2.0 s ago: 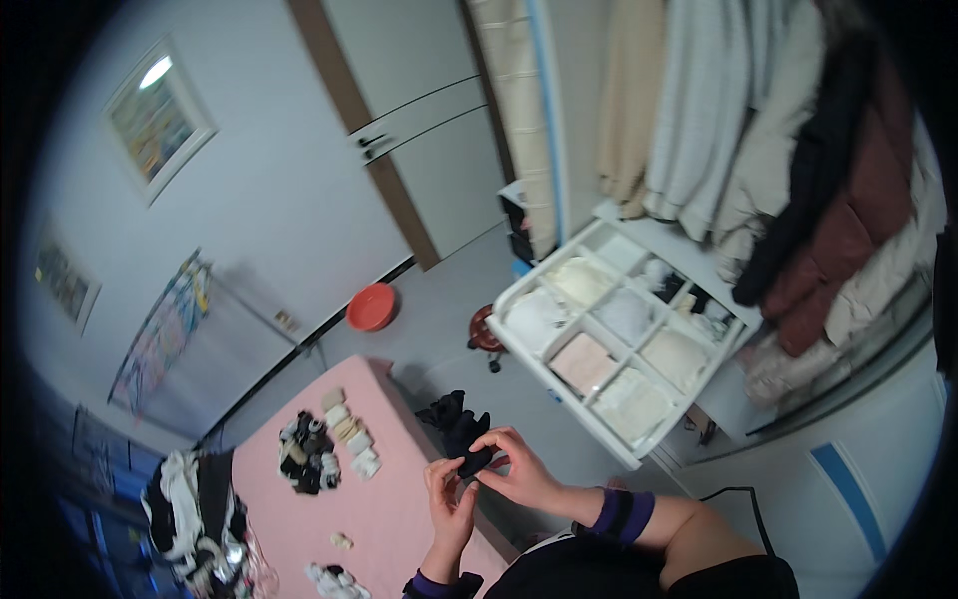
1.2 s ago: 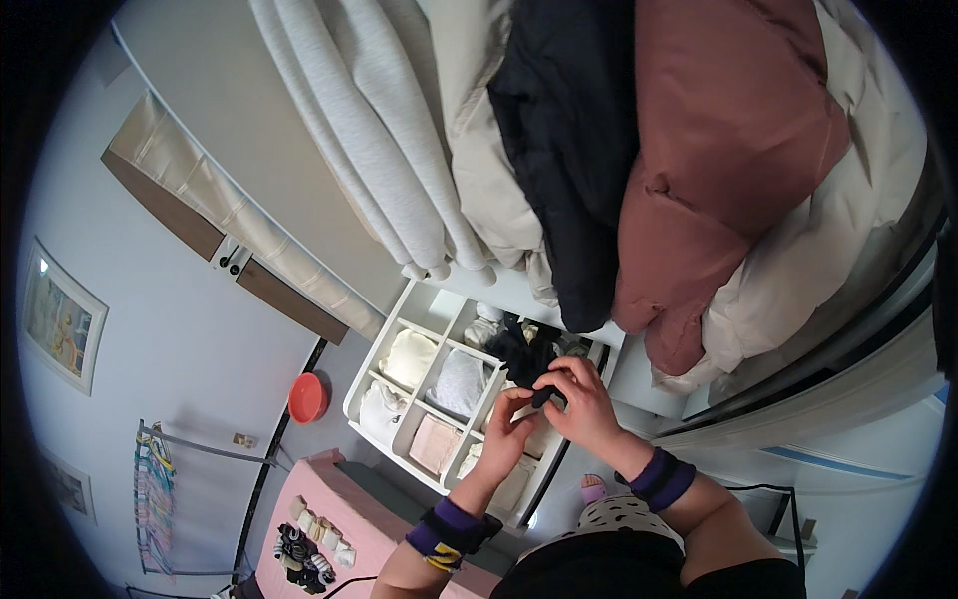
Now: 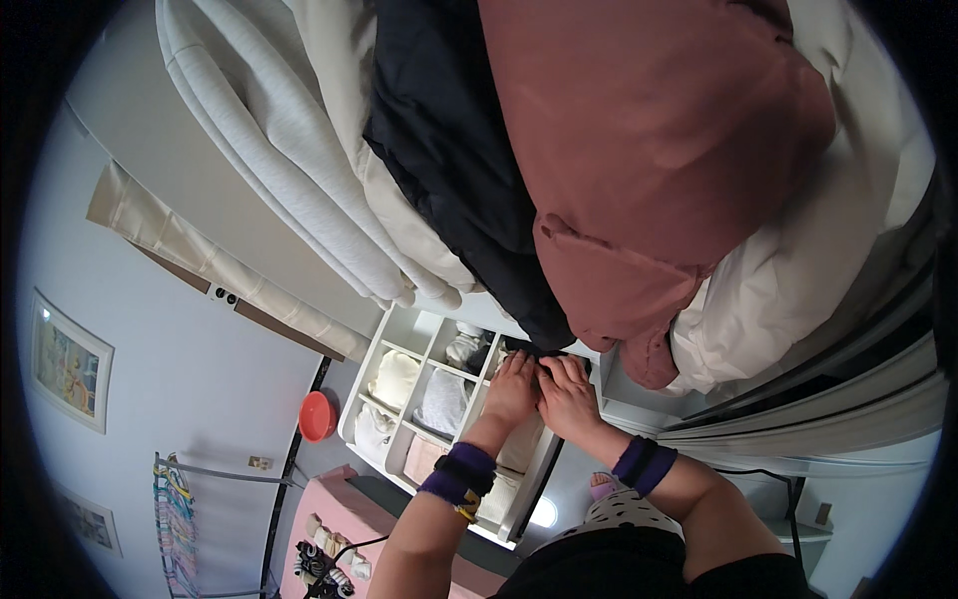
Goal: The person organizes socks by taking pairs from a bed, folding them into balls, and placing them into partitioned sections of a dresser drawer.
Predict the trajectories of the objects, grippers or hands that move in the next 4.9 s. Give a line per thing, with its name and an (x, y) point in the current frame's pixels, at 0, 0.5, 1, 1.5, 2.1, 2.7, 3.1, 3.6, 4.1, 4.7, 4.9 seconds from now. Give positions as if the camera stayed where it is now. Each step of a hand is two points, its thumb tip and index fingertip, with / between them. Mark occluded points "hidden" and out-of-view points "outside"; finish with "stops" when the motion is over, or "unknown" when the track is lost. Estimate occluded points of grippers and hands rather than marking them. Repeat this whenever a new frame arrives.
black socks bundle: (534, 350) (557, 333) (554, 318) stops
left hand: (530, 379)/(529, 353) (549, 364)/(548, 330) (523, 418)/(528, 384) (425, 559)/(411, 542) outside outside outside outside outside outside outside
right hand: (543, 404)/(542, 376) (561, 383)/(564, 359) (571, 373)/(567, 358) (422, 524)/(409, 517) outside outside outside outside outside outside outside

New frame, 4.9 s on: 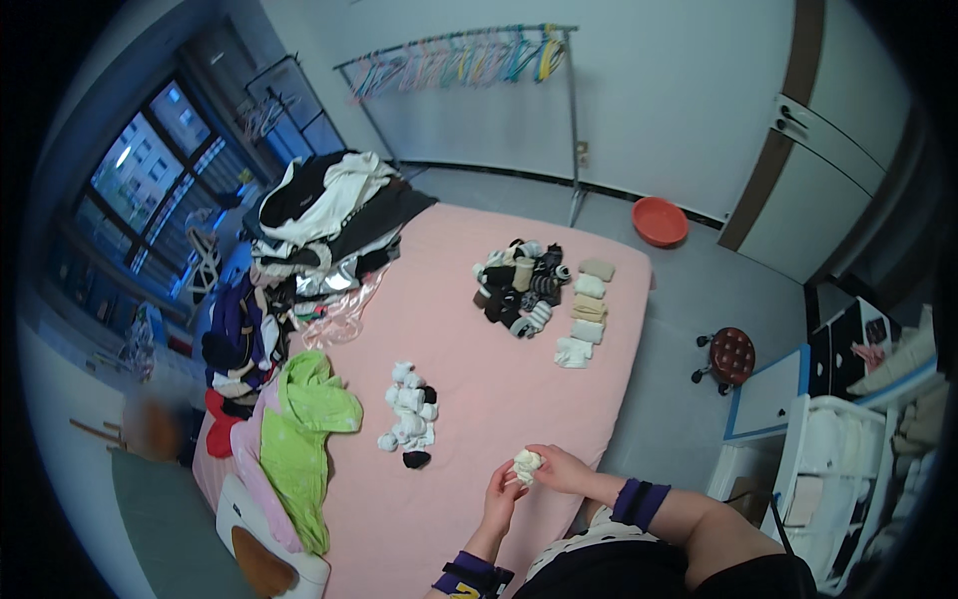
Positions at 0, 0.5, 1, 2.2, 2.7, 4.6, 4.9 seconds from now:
cream sock ball: (525, 466) (626, 473) (778, 533) (832, 571) (838, 559) hidden hidden
left hand: (518, 477)/(512, 458) (616, 488)/(621, 464) (774, 536)/(787, 519) (828, 550)/(834, 541) (817, 539)/(826, 532) (454, 485)/(456, 477) (448, 447)/(437, 441)
right hand: (534, 480)/(528, 454) (635, 502)/(645, 471) (780, 560)/(801, 537) (817, 579)/(829, 572) (815, 559)/(832, 549) (471, 466)/(461, 457) (461, 441)/(453, 426)

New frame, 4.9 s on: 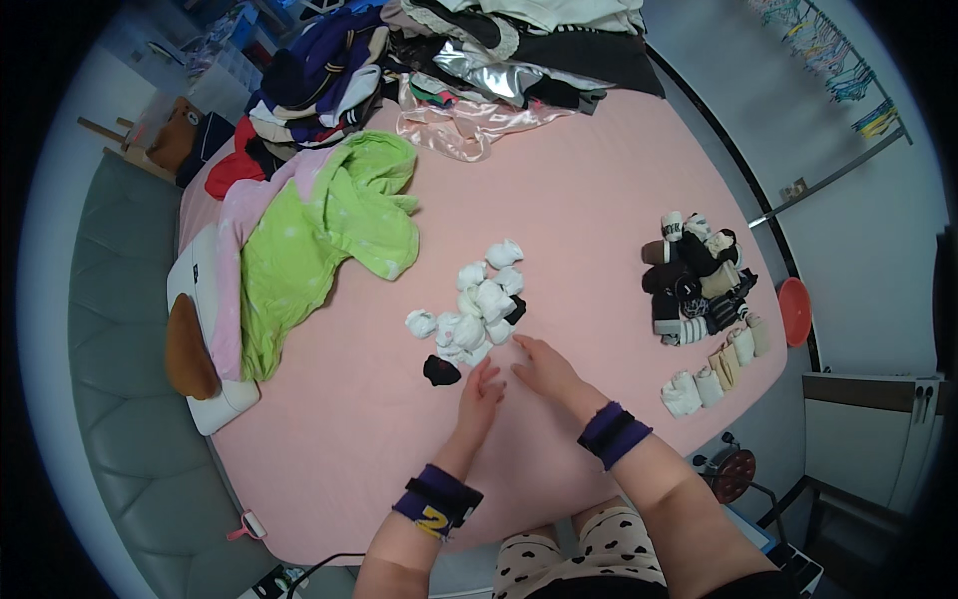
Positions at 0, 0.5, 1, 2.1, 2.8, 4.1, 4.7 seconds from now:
white sock ball: (493, 301) (498, 298) (518, 364) (707, 547) outside outside outside
left hand: (498, 380)/(488, 358) (492, 322)/(475, 304) (504, 391)/(499, 374) (650, 538)/(663, 517) outside outside outside
right hand: (516, 381)/(518, 352) (496, 331)/(499, 303) (513, 398)/(518, 378) (651, 530)/(673, 517) outside outside outside

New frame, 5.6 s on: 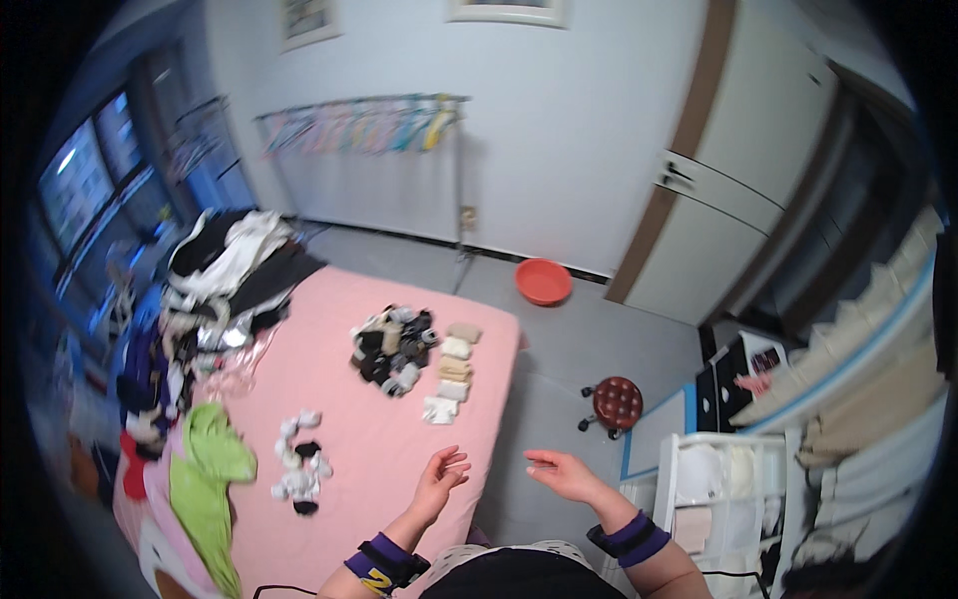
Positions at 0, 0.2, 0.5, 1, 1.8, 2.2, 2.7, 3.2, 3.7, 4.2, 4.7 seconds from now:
white sock ball: (310, 418) (310, 418) (310, 418) (310, 418) (310, 418) (311, 423) (319, 425) (400, 474) (409, 475) (530, 465) (651, 543)
left hand: (461, 468)/(459, 446) (395, 483)/(388, 463) (352, 510)/(340, 492) (339, 507)/(328, 497) (322, 442)/(310, 440) (323, 437)/(307, 434) (329, 436)/(314, 429) (413, 493)/(401, 487) (412, 495)/(403, 483) (507, 478)/(506, 459) (608, 535)/(619, 517)
right hand: (530, 478)/(527, 461) (469, 485)/(463, 470) (410, 500)/(404, 490) (391, 481)/(385, 478) (339, 447)/(339, 438) (331, 445)/(330, 435) (343, 443)/(338, 435) (432, 487)/(422, 479) (433, 496)/(423, 478) (525, 493)/(530, 471) (614, 560)/(630, 540)

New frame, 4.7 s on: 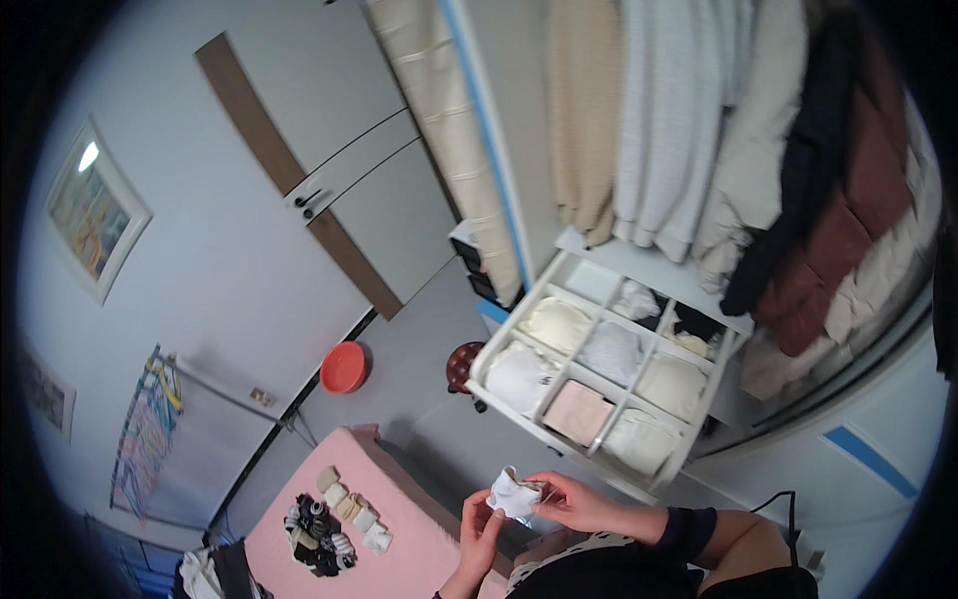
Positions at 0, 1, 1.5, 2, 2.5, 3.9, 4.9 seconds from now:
white sock ball: (515, 494) (651, 365) (634, 297) (637, 300) (635, 296) (627, 298) hidden
left hand: (502, 509)/(492, 489) (614, 378)/(620, 353) (610, 303)/(621, 287) (616, 311)/(627, 291) (615, 321)/(620, 304) (545, 458)/(541, 431) (421, 571)/(403, 557)
right hand: (534, 515)/(526, 488) (639, 414)/(646, 379) (615, 339)/(635, 311) (614, 338)/(634, 311) (605, 347)/(616, 325) (514, 440)/(501, 414) (421, 569)/(404, 562)

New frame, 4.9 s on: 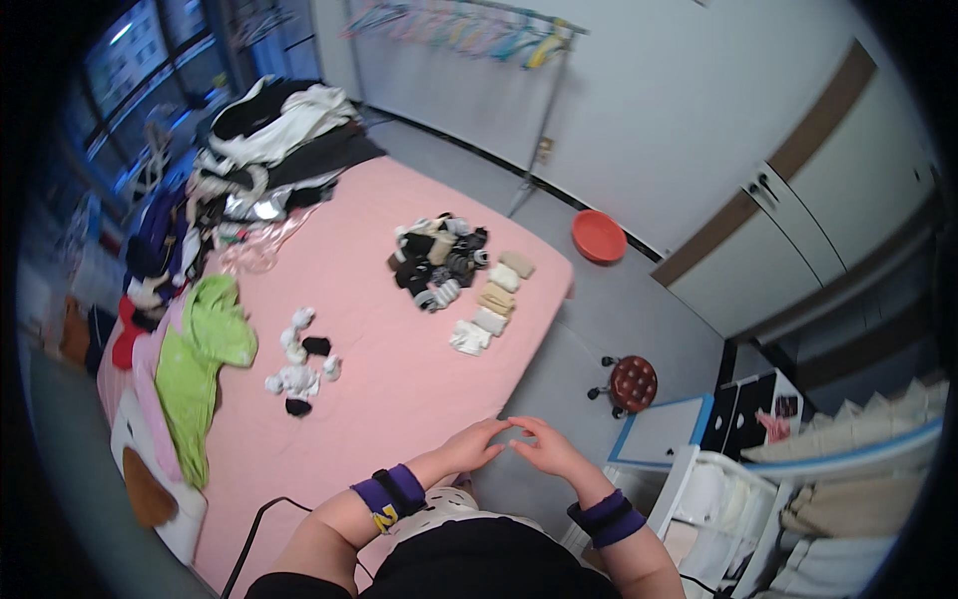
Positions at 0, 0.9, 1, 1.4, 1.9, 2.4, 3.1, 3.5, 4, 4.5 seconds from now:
white sock ball: (301, 380) (301, 380) (301, 380) (301, 380) (321, 405) (373, 410) (468, 403) (591, 442) (667, 542) (699, 592)
left hand: (501, 445)/(510, 420) (365, 449)/(356, 434) (359, 445)/(350, 431) (316, 402)/(299, 395) (333, 421)/(320, 412) (377, 440)/(367, 423) (448, 423)/(451, 398) (564, 446)/(579, 427) (646, 533)/(667, 522) (685, 578)/(706, 572)
right hand: (512, 452)/(509, 427) (382, 435)/(371, 426) (371, 431)/(362, 424) (321, 401)/(313, 384) (334, 416)/(327, 398) (385, 427)/(379, 403) (467, 428)/(479, 393) (578, 469)/(602, 442) (648, 564)/(674, 545) outside

